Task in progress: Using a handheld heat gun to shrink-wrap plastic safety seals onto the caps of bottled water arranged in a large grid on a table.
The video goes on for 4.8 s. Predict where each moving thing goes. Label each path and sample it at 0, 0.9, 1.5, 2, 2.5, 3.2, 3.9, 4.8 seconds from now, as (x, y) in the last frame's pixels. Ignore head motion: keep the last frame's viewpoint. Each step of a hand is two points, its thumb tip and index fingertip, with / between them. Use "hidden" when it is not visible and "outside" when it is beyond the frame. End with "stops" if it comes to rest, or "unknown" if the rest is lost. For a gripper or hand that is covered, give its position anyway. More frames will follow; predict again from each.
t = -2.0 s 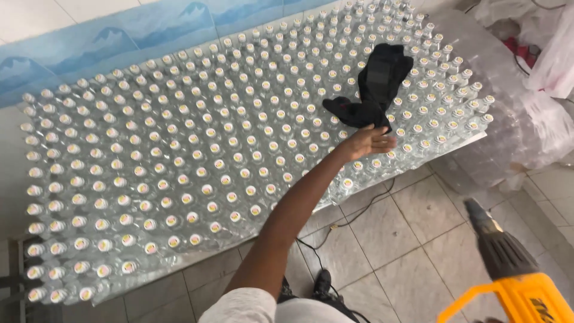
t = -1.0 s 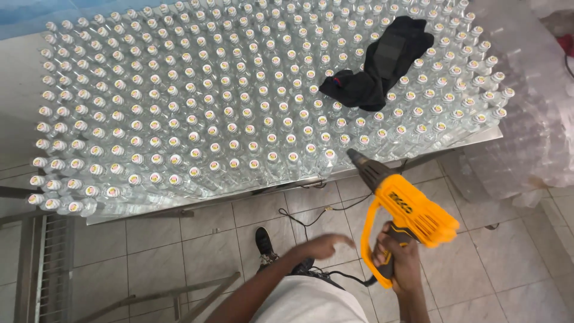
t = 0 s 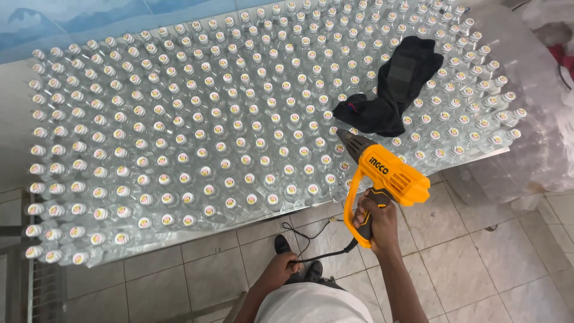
orange INGCO heat gun: (384, 170) (359, 88) (350, 46) (337, 14) outside outside outside outside
black power cord: (323, 256) (313, 215) (313, 189) (316, 166) (314, 151) (339, 173) (413, 261) outside
left hand: (293, 267)/(293, 272) (290, 247)/(297, 245) (293, 233)/(300, 234) (315, 215)/(320, 204) (316, 200)/(323, 187) (316, 229)/(324, 223) (374, 247)/(370, 264) (495, 165)/(480, 146)
right hand: (359, 202)/(365, 196) (339, 112)/(343, 111) (333, 70)/(336, 71) (322, 40)/(326, 42) (306, 25)/(311, 27) (373, 32)/(378, 32) outside outside

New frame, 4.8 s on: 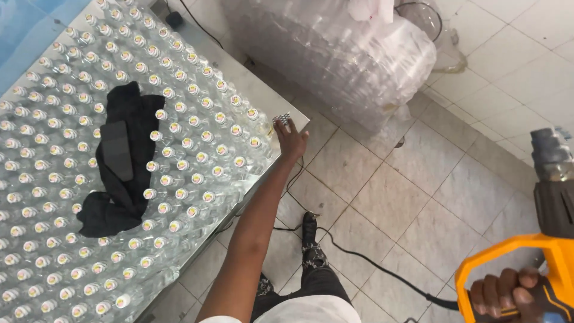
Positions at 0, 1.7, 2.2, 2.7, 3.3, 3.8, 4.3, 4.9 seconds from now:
orange INGCO heat gun: (556, 251) (508, 168) (388, 214) (273, 258) (296, 269) (224, 287) (194, 307) (173, 321)
black power cord: (377, 267) (371, 232) (306, 271) (241, 311) outside outside outside outside
clear plastic cap seal: (283, 119) (279, 116) (236, 208) (84, 314) (106, 296) (92, 310) stops
left hand: (307, 130)/(287, 118) (293, 124)/(295, 114) (251, 200)/(253, 195) (117, 288)/(117, 293) (138, 264)/(136, 278) (139, 277)/(126, 267) (131, 299)/(103, 289) outside/(188, 306)
right hand: (519, 289)/(523, 276) (478, 206)/(477, 199) unknown

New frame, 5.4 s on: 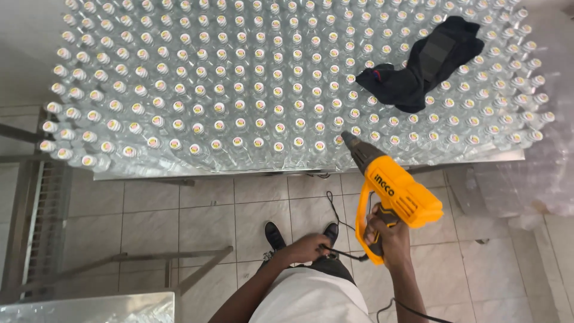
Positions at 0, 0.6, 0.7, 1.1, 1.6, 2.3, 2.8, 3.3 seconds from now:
orange INGCO heat gun: (392, 188) (372, 144) (372, 134) (370, 96) (363, 54) (356, 8) outside outside
black power cord: (345, 255) (308, 221) (305, 216) (298, 196) (286, 168) (276, 121) (285, 93) (286, 87)
left hand: (328, 253)/(325, 255) (263, 221)/(266, 227) (260, 217)/(266, 220) (251, 202)/(253, 207) (243, 196)/(247, 202) (250, 167)/(262, 171) (263, 141)/(276, 140) (263, 138)/(282, 136)
right hand: (368, 219)/(374, 214) (346, 172)/(352, 167) (344, 161)/(351, 157) (343, 121)/(349, 118) (336, 74)/(341, 75) (332, 25)/(334, 27) outside outside

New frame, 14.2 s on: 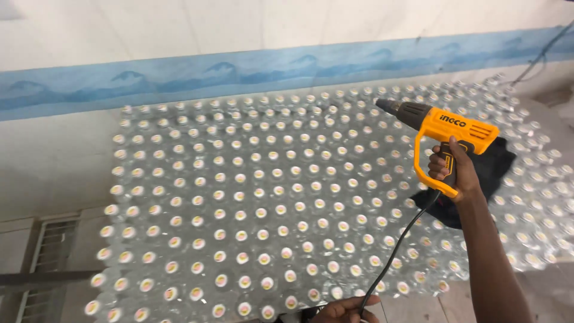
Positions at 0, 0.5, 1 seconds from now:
orange INGCO heat gun: (448, 128) (459, 134) (414, 122)
black power cord: (395, 249) (430, 243) (410, 235)
left hand: (363, 314)/(382, 299) (405, 298)/(416, 287) (394, 293)/(404, 279)
right hand: (450, 136)/(436, 149) (459, 141)/(449, 153) (414, 129)/(409, 142)

